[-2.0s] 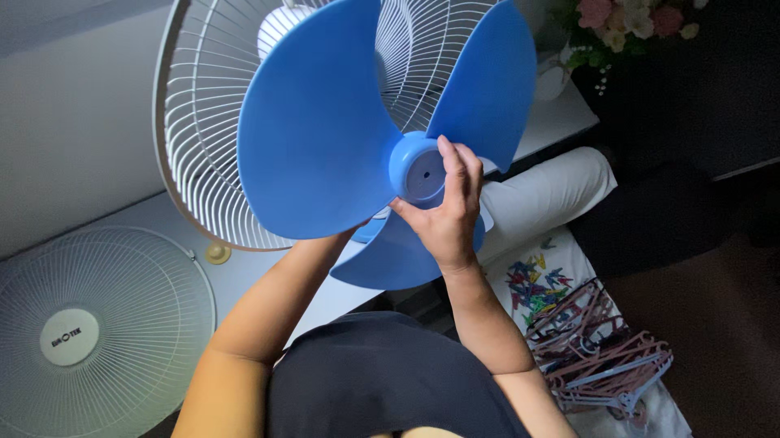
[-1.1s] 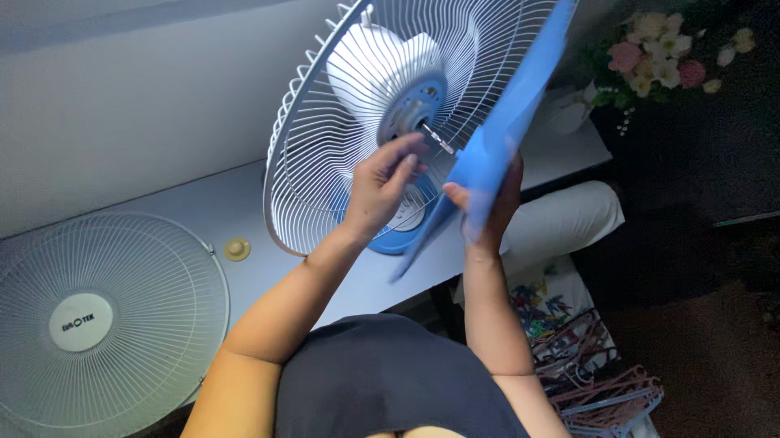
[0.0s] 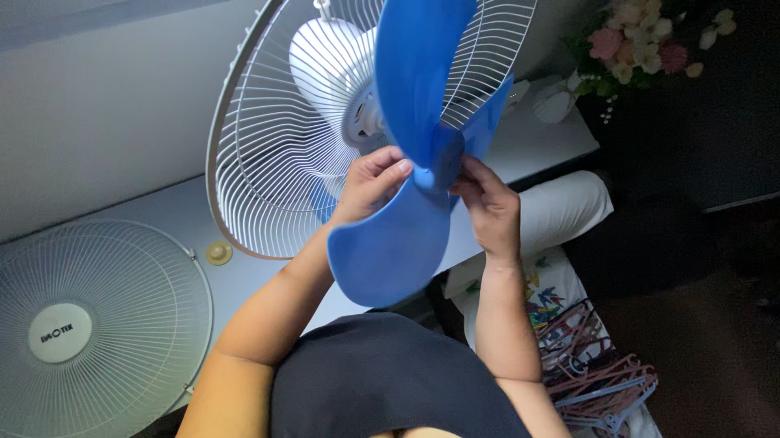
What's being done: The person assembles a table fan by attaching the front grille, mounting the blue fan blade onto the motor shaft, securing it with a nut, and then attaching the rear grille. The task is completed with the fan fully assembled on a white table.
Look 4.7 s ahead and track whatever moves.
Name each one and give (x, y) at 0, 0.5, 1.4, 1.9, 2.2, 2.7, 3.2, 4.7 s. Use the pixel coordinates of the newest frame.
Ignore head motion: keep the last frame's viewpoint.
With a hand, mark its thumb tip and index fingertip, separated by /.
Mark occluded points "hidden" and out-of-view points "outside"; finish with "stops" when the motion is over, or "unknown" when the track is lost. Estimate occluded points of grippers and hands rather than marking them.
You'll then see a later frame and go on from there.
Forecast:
blue three-wing fan blade: (436, 161) (452, 180) (464, 170) (455, 167) (452, 172) (407, 143) (380, 121) (356, 171)
left hand: (408, 164)/(422, 156) (423, 196)/(431, 165) (396, 176)/(417, 132) (378, 209)/(385, 174) (299, 238)/(278, 253) (244, 205)/(233, 94) (256, 196)/(241, 92) (216, 231)/(216, 208)
right hand: (454, 188)/(465, 153) (430, 200)/(468, 155) (437, 201)/(458, 169) (438, 203)/(455, 175) (430, 195)/(478, 165) (409, 179)/(470, 138) (378, 152)/(438, 116) (312, 289)/(317, 284)

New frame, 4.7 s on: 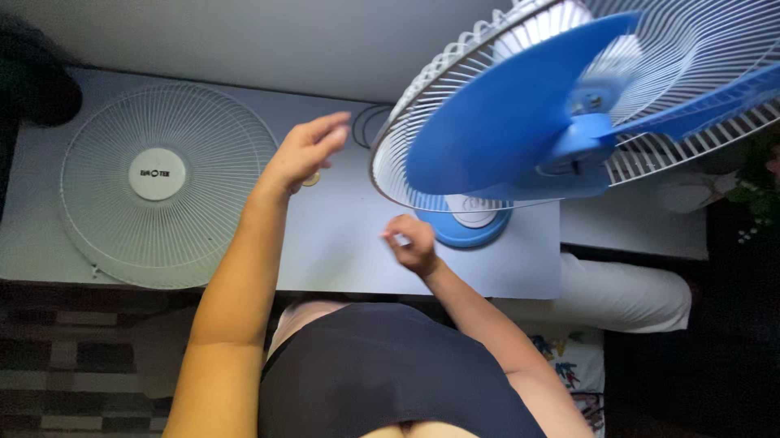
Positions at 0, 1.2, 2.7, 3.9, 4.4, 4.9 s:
yellow blade nut: (310, 179) (441, 222) (564, 150) (578, 154) stops
left hand: (342, 132)/(348, 114) (309, 211)/(296, 188) (541, 137)/(553, 101) (541, 142)/(553, 103) (544, 143)/(555, 105) (545, 144)/(561, 105)
right hand: (385, 229)/(390, 227) (444, 218)/(453, 216) (554, 148)/(572, 166) (561, 166)/(605, 161) (555, 167)/(603, 162) (558, 159)/(581, 157)

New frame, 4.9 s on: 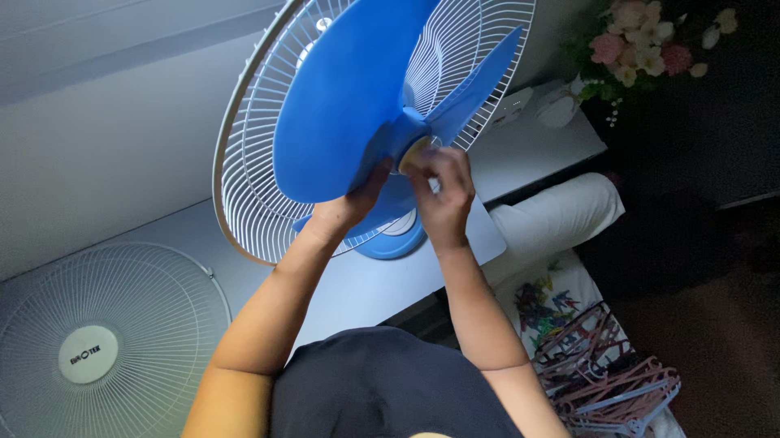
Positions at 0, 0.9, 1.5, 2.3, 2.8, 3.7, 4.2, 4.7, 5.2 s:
right hand: (408, 166)/(419, 157) (410, 170)/(407, 167) (416, 157)/(431, 145) (412, 159)/(422, 151) (405, 164)/(408, 161) (405, 161)/(414, 158) (405, 156)/(418, 156) (396, 169)/(423, 148) (407, 159)/(421, 156)

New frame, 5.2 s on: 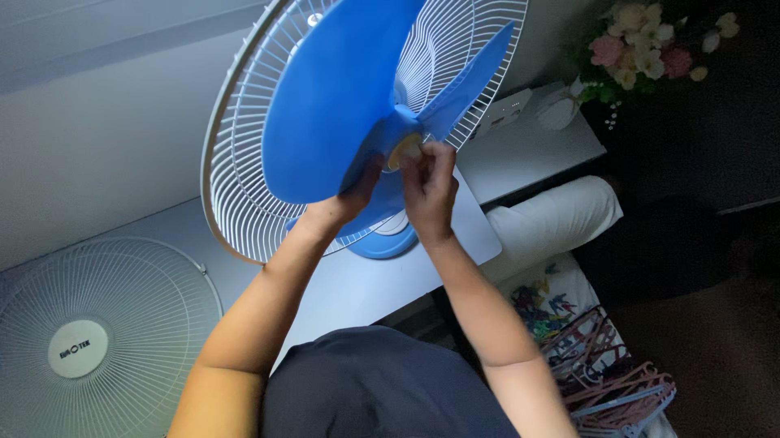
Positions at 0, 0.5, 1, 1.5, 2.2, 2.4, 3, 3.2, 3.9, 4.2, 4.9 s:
yellow blade nut: (406, 151) (405, 154) (407, 151) (410, 147) (410, 156) (414, 144) (420, 145) (418, 142) (415, 156) (410, 160) (297, 210)
left hand: (378, 157)/(365, 125) (380, 162)/(369, 134) (384, 160)/(369, 133) (384, 158)/(372, 131) (382, 162)/(370, 136) (384, 160)/(369, 135) (384, 158)/(372, 128) (389, 158)/(374, 132) (388, 159)/(373, 135) (385, 160)/(371, 134) (293, 293)/(298, 258)
right hand: (407, 156)/(421, 153) (398, 166)/(418, 157) (413, 151)/(425, 159) (401, 160)/(424, 147) (398, 171)/(419, 159) (400, 158)/(425, 143) (401, 162)/(421, 154) (400, 163)/(424, 151) (403, 155)/(423, 153) (403, 155)/(421, 152) (281, 296)/(272, 299)

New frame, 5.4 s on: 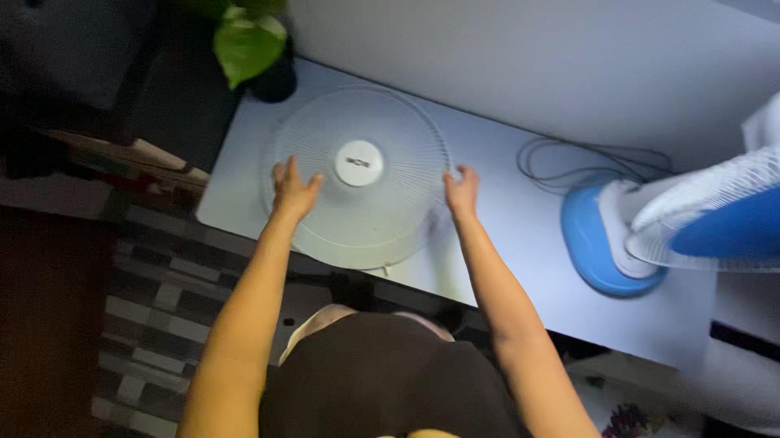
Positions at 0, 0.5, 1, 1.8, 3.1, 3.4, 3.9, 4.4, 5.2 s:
white front grille with logo: (358, 163) (369, 154) (392, 206) (569, 329) outside outside outside outside outside
left hand: (325, 175)/(294, 150) (265, 154)/(281, 181) (284, 166)/(289, 192) (509, 201)/(494, 220) (766, 302)/(744, 314) outside/(776, 316) outside (723, 241)/(710, 257) (623, 177)/(553, 93)
right hand: (443, 164)/(461, 157) (467, 161)/(457, 177) (522, 204)/(506, 204) (706, 330)/(730, 330) outside outside outside outside outside

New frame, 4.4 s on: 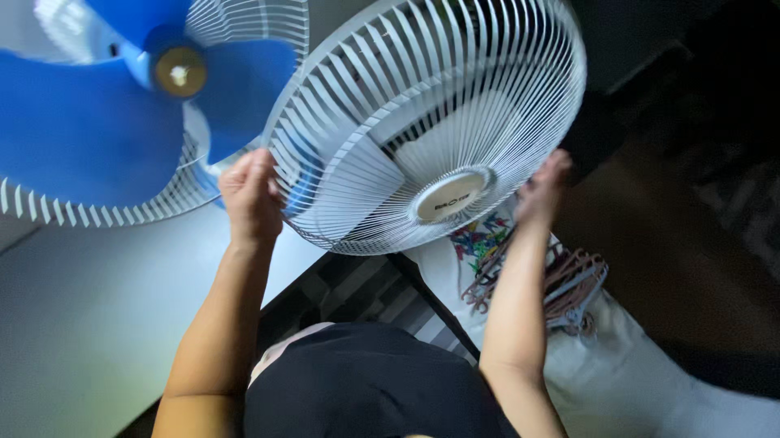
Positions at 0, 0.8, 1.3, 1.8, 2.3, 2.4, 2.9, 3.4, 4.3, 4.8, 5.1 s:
white front grille with logo: (451, 195) (236, 139) (255, 121) (255, 137) (263, 139) (263, 145) (170, 206) (197, 192) (188, 186) (202, 180) (195, 174)
left hand: (264, 154)/(275, 168) (26, 269)/outside (40, 227)/outside (49, 218)/outside (84, 233)/outside (105, 247)/outside outside (17, 305)/outside (1, 325)/outside (34, 265)/outside outside
right hand: (568, 164)/(553, 152) outside (364, 8)/(343, 14) (356, 48)/(344, 50) (345, 42)/(336, 37) (342, 47)/(325, 38) (304, 88)/(273, 83) (327, 47)/(320, 19) (312, 47)/(319, 55) (322, 63)/(328, 67) (321, 63)/(325, 66)

